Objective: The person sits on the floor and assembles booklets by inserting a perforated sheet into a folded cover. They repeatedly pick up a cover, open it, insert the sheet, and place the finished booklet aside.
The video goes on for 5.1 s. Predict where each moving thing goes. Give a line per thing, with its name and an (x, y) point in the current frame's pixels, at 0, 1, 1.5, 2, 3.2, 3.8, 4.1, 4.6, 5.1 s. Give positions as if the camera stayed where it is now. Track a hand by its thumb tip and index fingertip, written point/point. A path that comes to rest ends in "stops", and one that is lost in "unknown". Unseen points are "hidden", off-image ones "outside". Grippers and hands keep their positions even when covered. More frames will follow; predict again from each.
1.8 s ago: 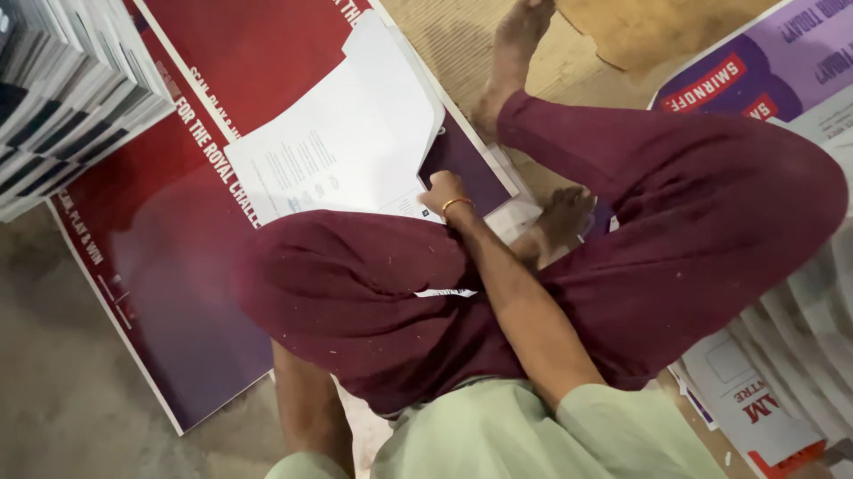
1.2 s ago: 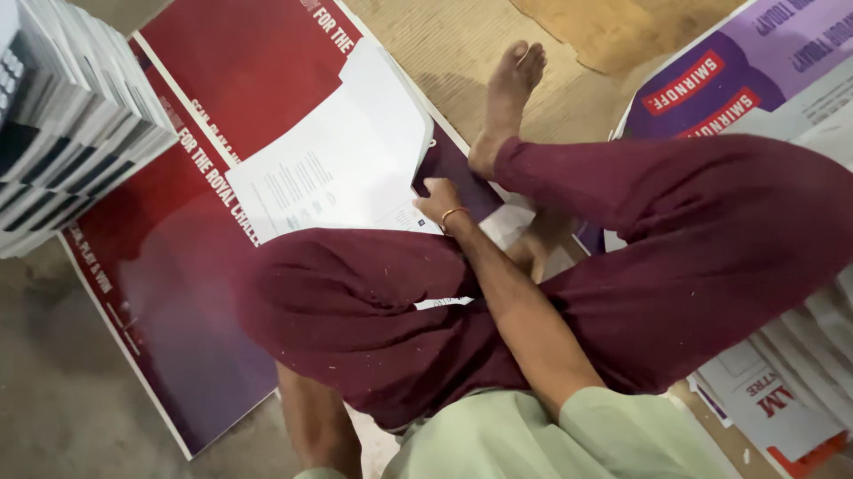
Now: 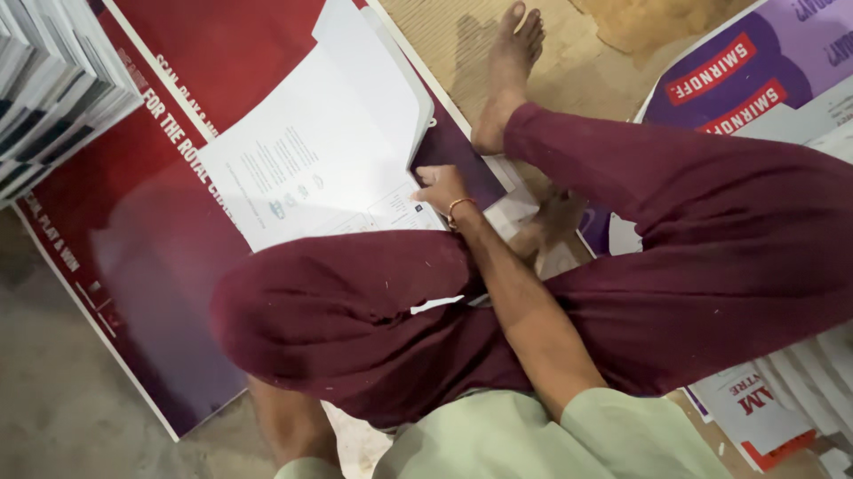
stack of white die-cut folder sheets with teal dotted flaps: (333, 180) (341, 170) (318, 157) (307, 178) (319, 188) (327, 187) (329, 189) (316, 197) (317, 190)
left hand: (330, 249)/(324, 253) (314, 252)/(311, 256) (313, 248)/(310, 250) (262, 262)/(258, 264) (252, 209)/(244, 204) (282, 302)/(275, 290) (290, 310)/(283, 298) (285, 302)/(251, 279) (271, 301)/(251, 292)
right hand: (416, 196)/(419, 170) (418, 171)/(408, 156) (396, 151)/(390, 144) (337, 100)/(338, 32) (408, 101)/(414, 82) (400, 104)/(405, 96) (414, 118)/(419, 112) (418, 163)/(407, 114) (423, 164)/(418, 121)

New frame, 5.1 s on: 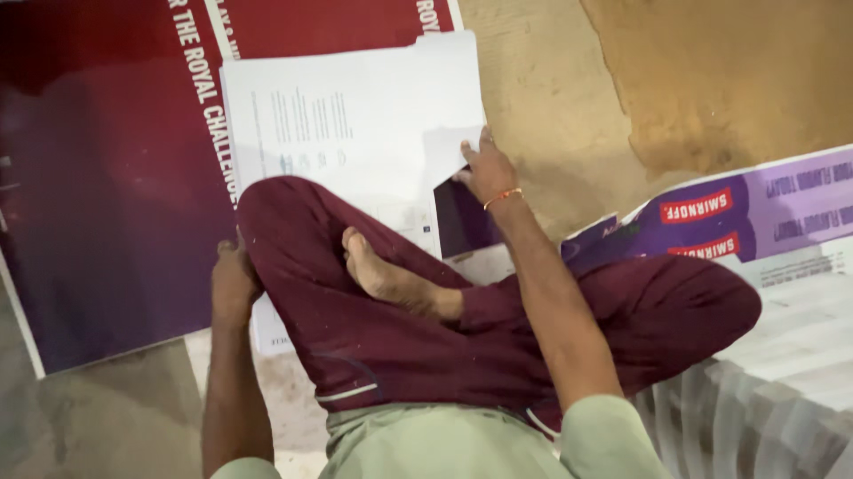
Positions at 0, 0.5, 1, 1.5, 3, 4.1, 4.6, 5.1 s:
stack of white die-cut folder sheets with teal dotted flaps: (352, 162) (360, 170) (369, 144) (362, 146) (377, 169) (382, 159) (377, 153) (360, 151)
left hand: (258, 251)/(236, 234) (378, 117)/(365, 94) (416, 83)/(415, 81) (372, 100)/(369, 91) (340, 157)/(323, 129) (355, 133)/(343, 104) (366, 132)/(360, 110) (328, 164)/(318, 137)
right hand: (455, 180)/(465, 142) (477, 138)/(493, 124) (406, 155)/(413, 119) (440, 113)/(426, 106) (428, 132)/(423, 119) (436, 145)/(431, 129) (467, 112)/(433, 125) (417, 129)/(433, 96)

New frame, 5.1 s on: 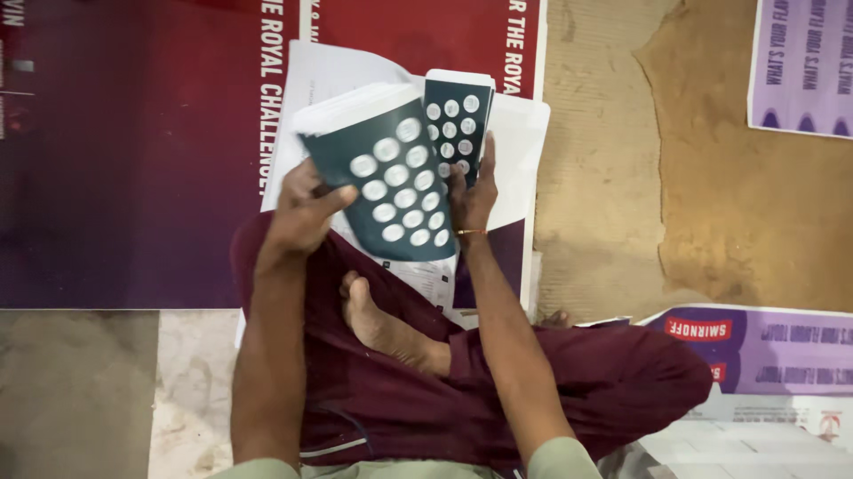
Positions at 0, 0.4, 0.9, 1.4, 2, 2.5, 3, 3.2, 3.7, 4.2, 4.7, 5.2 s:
stack of white die-cut folder sheets with teal dotted flaps: (393, 180) (412, 184) (393, 186) (392, 192) (393, 192) (396, 194) (417, 201) (414, 203) (402, 198) (404, 197) stops
left hand: (359, 192)/(358, 157) (407, 164)/(409, 132) (388, 160)/(386, 128) (410, 160)/(408, 134) (411, 160)/(410, 134) (358, 196)/(353, 164) (359, 191)/(353, 164) (363, 192)/(358, 163) (375, 176)/(373, 144) (400, 165)/(405, 140) (385, 175)/(389, 144) (369, 178)/(371, 147)
right hand: (457, 171)/(486, 145) (498, 176)/(481, 165) (487, 168)/(462, 158) (458, 182)/(467, 162) (463, 185)/(474, 163) (466, 178)/(472, 155) (474, 196)/(474, 160) (468, 193)/(471, 159) (482, 172)/(470, 164) (500, 175)/(471, 166) (483, 163)/(492, 146) (486, 173)/(509, 152)

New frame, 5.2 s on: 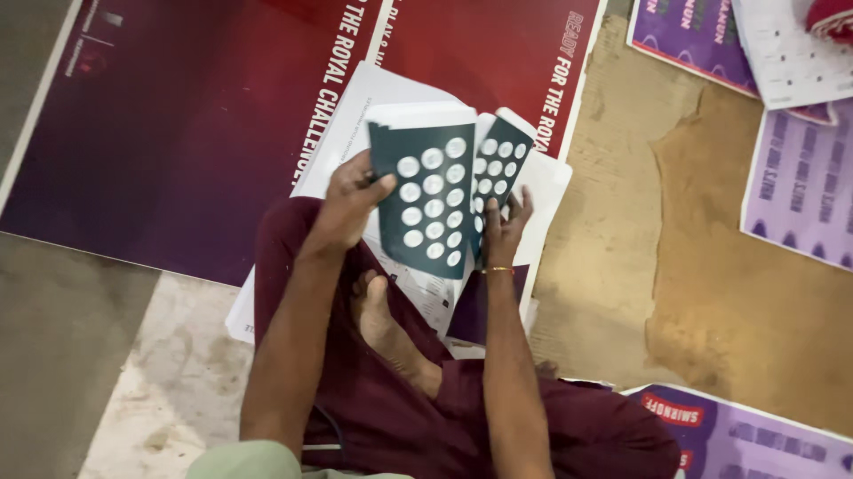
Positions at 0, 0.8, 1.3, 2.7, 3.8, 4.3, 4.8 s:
left hand: (394, 180)/(400, 154) (442, 165)/(448, 151) (452, 167)/(458, 154) (401, 193)/(398, 180) (425, 176)/(409, 111) (445, 173)/(437, 109) (394, 182)/(375, 110)
right hand: (490, 201)/(513, 187) (486, 205)/(505, 179) (485, 204)/(507, 180) (487, 195)/(501, 177) (494, 201)/(503, 178) (487, 208)/(516, 177) (499, 194)/(525, 173)

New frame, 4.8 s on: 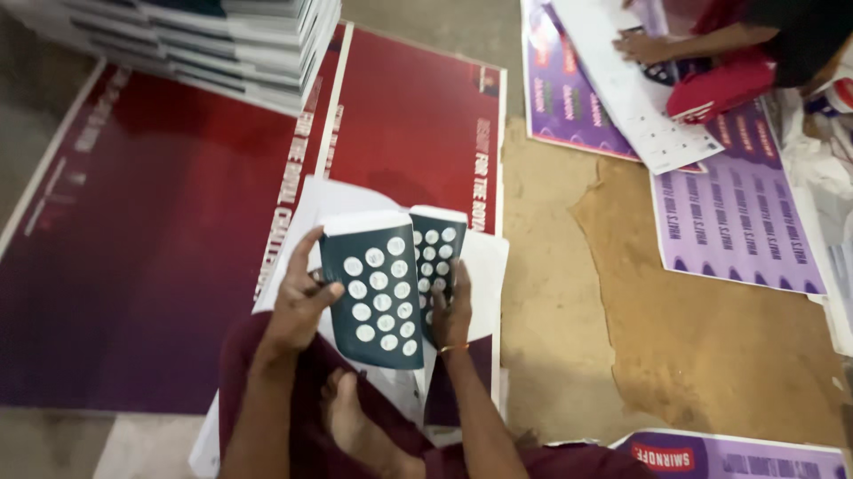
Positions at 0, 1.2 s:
left hand: (345, 286)/(322, 230) (373, 265)/(360, 232)
right hand: (436, 287)/(454, 266) (415, 295)/(438, 269)

